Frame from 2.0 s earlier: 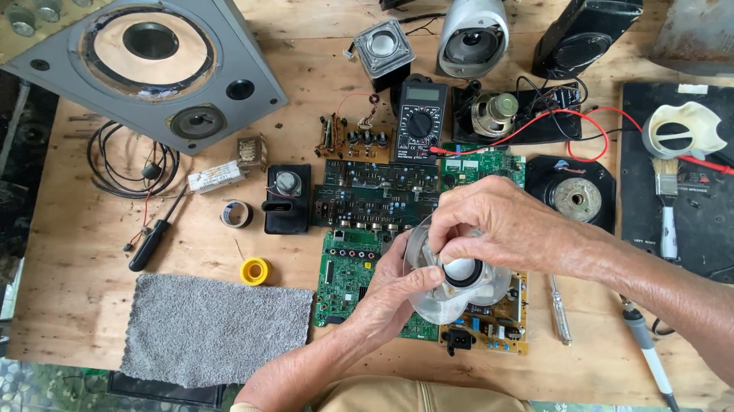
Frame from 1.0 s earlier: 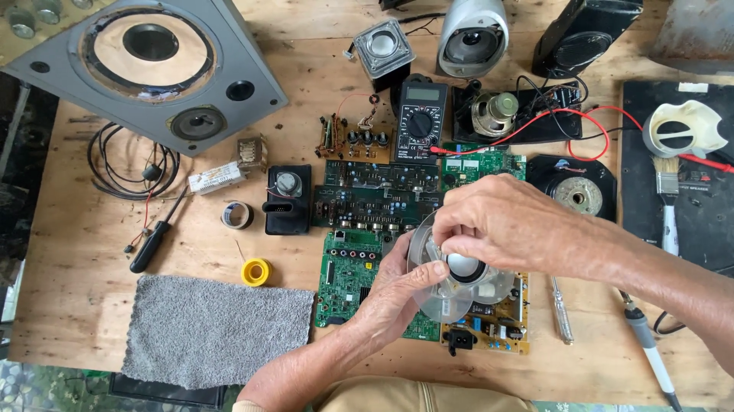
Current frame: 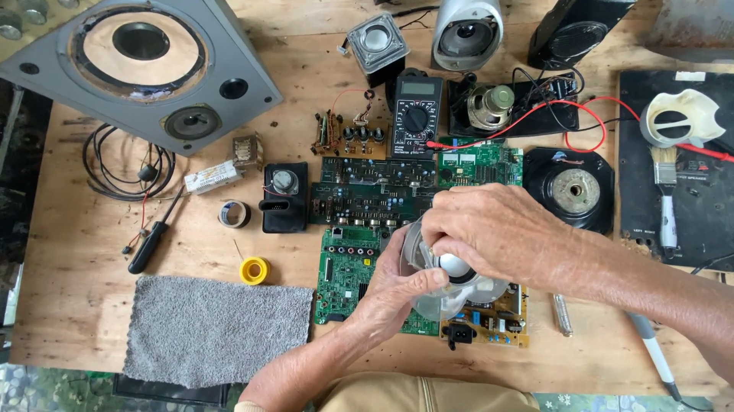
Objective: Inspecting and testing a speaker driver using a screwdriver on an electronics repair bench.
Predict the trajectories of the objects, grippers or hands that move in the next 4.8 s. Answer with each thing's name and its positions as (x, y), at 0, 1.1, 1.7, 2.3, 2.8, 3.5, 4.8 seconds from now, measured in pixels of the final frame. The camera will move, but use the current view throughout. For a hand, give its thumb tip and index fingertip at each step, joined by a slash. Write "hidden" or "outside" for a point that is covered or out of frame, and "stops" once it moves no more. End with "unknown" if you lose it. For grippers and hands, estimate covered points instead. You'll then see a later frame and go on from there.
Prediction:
small speaker driver in clear plastic housing: (454, 267) (444, 270) (430, 265) (429, 259) (439, 260) (428, 261) (427, 259)
left hand: (441, 273)/(432, 226) (445, 286)/(419, 227) (430, 278)/(414, 225) (427, 270)/(408, 222) (440, 276)/(413, 229) (439, 273)/(415, 228) (445, 272)/(419, 229)
right hand: (441, 241)/(447, 250) (445, 251)/(445, 251) (426, 245)/(428, 245) (422, 246)/(426, 241) (418, 237)/(431, 246) (418, 243)/(428, 244) (422, 241)/(436, 235)

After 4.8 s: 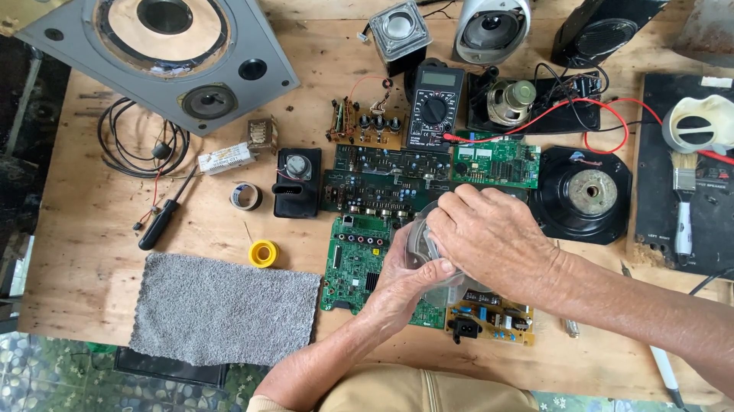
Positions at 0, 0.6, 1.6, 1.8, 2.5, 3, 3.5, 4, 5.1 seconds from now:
small speaker driver in clear plastic housing: (439, 252) (439, 251) (435, 250) (433, 251) (427, 246) (424, 245) (424, 242) (425, 244) (441, 241)
left hand: (458, 265)/(432, 221) (452, 265)/(426, 221) (451, 262)/(423, 218) (451, 264)/(422, 219) (445, 260)/(417, 219) (446, 262)/(413, 216) (446, 260)/(412, 215) (445, 262)/(414, 217) (448, 263)/(421, 213)
right hand: (435, 233)/(450, 228) (434, 236)/(446, 236) (431, 232)/(442, 232) (438, 234)/(446, 229) (436, 241)/(447, 232) (436, 241)/(442, 228) (440, 254)/(440, 223) (433, 235)/(442, 226) (448, 246)/(453, 226)

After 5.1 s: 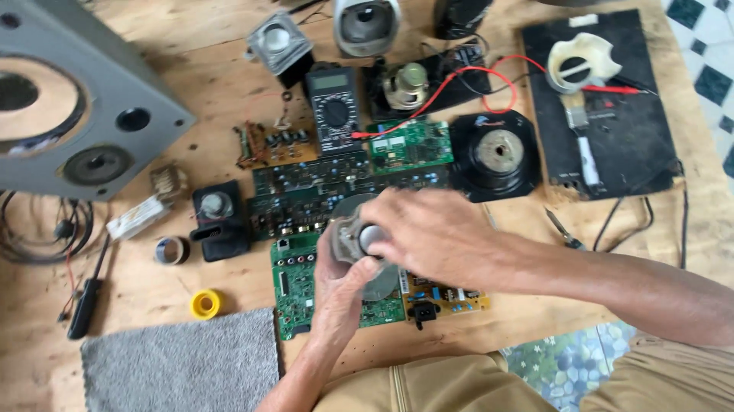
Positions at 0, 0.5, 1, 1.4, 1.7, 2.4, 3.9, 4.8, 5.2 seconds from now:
small speaker driver in clear plastic housing: (366, 241) (368, 234) (370, 233) (375, 234) (379, 244) (385, 264) (383, 257) (373, 254) (371, 252)
left hand: (374, 262)/(347, 217) (366, 256)/(344, 212) (369, 254)/(349, 212) (371, 254)/(352, 212) (371, 270)/(350, 214) (374, 292)/(354, 223) (370, 288)/(341, 225) (364, 281)/(340, 222) (358, 282)/(349, 225)
right hand: (373, 245)/(371, 224) (622, 124)/(618, 120) (634, 115)/(628, 113) (620, 119)/(621, 116) (599, 111)/(600, 105) (403, 239)/(393, 239) (395, 235)/(397, 232) (380, 227)/(379, 228) (386, 220)/(386, 217)

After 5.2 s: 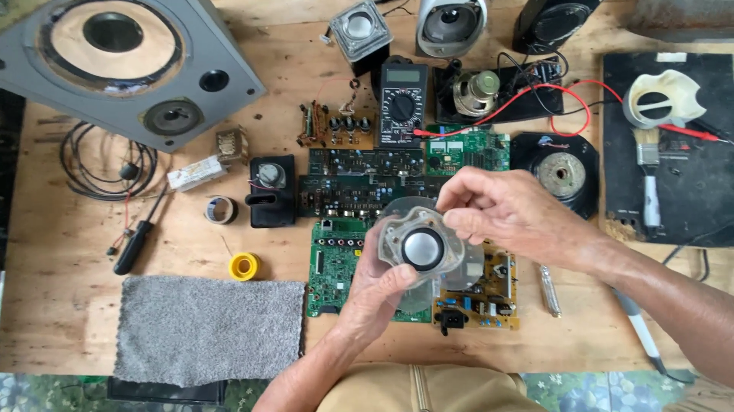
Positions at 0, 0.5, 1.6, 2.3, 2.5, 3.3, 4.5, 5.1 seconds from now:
small speaker driver in clear plastic housing: (422, 248) (411, 242) (405, 234) (418, 233) (416, 237) stops
left hand: (409, 274)/(400, 218) (385, 252)/(386, 211) (380, 244)/(378, 210) (391, 243)/(391, 208) (387, 248)/(389, 212) stops
right hand: (445, 220)/(444, 217) (699, 204)/(696, 208) (694, 173)/(695, 173) (498, 246)/(500, 242) (462, 243)/(463, 236) (448, 240)/(451, 235) (437, 248)/(451, 234) (450, 241)/(453, 240)

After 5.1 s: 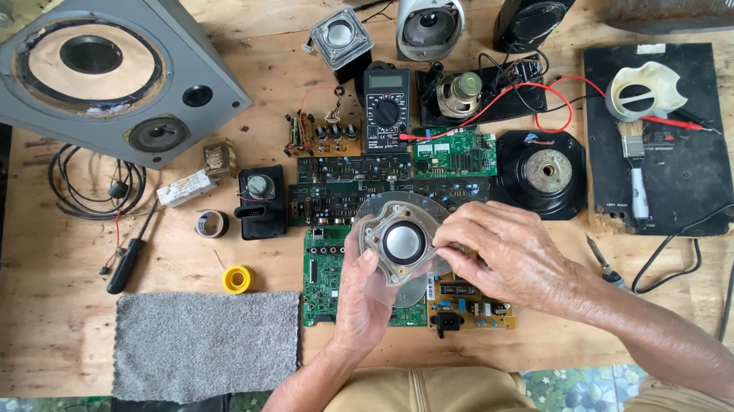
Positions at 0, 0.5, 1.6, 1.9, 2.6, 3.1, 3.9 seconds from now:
small speaker driver in clear plastic housing: (403, 243) (402, 238) (410, 241) (411, 235) (384, 229) (387, 227) (391, 229)
left hand: (374, 254)/(374, 219) (375, 251)/(372, 217) (384, 251)/(382, 216) (385, 251)/(381, 215) (361, 252)/(353, 213) (364, 250)/(359, 213) (365, 244)/(359, 212)
right hand: (436, 244)/(439, 243) (552, 173)/(547, 171) (656, 167)/(663, 163) (635, 160)/(635, 157) (402, 248)/(392, 254) (397, 248)/(390, 251) (405, 260)/(389, 259)

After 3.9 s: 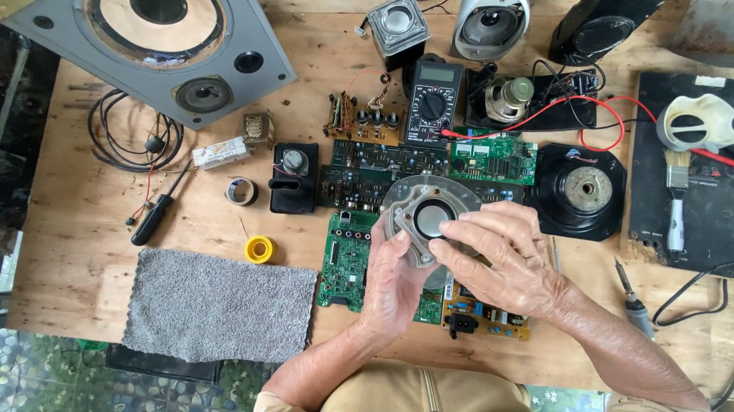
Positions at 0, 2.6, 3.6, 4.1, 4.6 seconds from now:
small speaker driver in clear plastic housing: (432, 222) (452, 175) (484, 213) stops
clear-handled tester screwdriver: (556, 259) (667, 142) (604, 190) (587, 189) (582, 190)
left hand: (404, 232)/(397, 201) (419, 176)/(424, 154) (451, 201)/(454, 176) (453, 200)/(455, 179) (456, 204)/(456, 182)
right hand: (445, 254)/(429, 250) (730, 193)/(696, 198) (602, 187)/(620, 178) (576, 184)/(601, 177) (563, 188)/(589, 178)

